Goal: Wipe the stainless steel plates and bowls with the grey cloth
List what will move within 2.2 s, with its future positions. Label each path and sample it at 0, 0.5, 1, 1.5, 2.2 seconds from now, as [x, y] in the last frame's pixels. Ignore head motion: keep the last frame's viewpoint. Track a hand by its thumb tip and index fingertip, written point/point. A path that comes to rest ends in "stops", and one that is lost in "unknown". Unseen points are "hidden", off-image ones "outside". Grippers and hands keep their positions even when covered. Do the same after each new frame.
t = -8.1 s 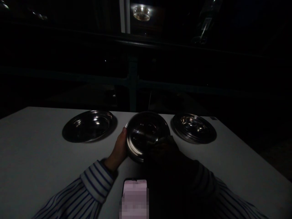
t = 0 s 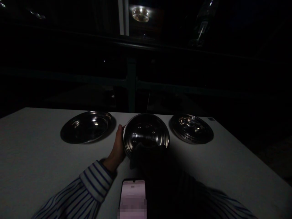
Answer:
stainless steel bowl: [146, 139] [146, 136] [145, 139] [146, 139] [140, 148]
grey cloth: [141, 156] [159, 148] [157, 134] [165, 134] [140, 140]
left hand: [123, 124]/[135, 123] [124, 127]/[134, 127] [125, 127]/[136, 128] [126, 125]/[137, 126] [130, 140]/[132, 137]
right hand: [134, 173]/[131, 160] [148, 159]/[146, 153] [163, 129]/[158, 130] [169, 126]/[160, 122] [145, 142]/[142, 137]

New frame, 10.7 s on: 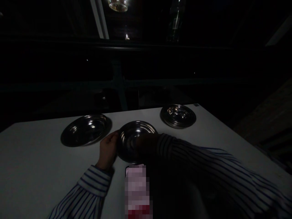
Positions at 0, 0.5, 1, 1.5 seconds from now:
grey cloth: [134, 144] [136, 146] [138, 149] [132, 143]
left hand: [119, 133]/[120, 131] [118, 134]/[119, 132] [115, 135]/[116, 131] [115, 135]/[115, 131]

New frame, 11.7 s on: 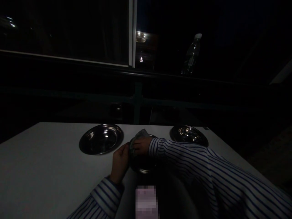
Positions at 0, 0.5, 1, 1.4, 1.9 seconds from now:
grey cloth: [138, 141] [139, 145] [140, 150] [138, 142] [142, 144]

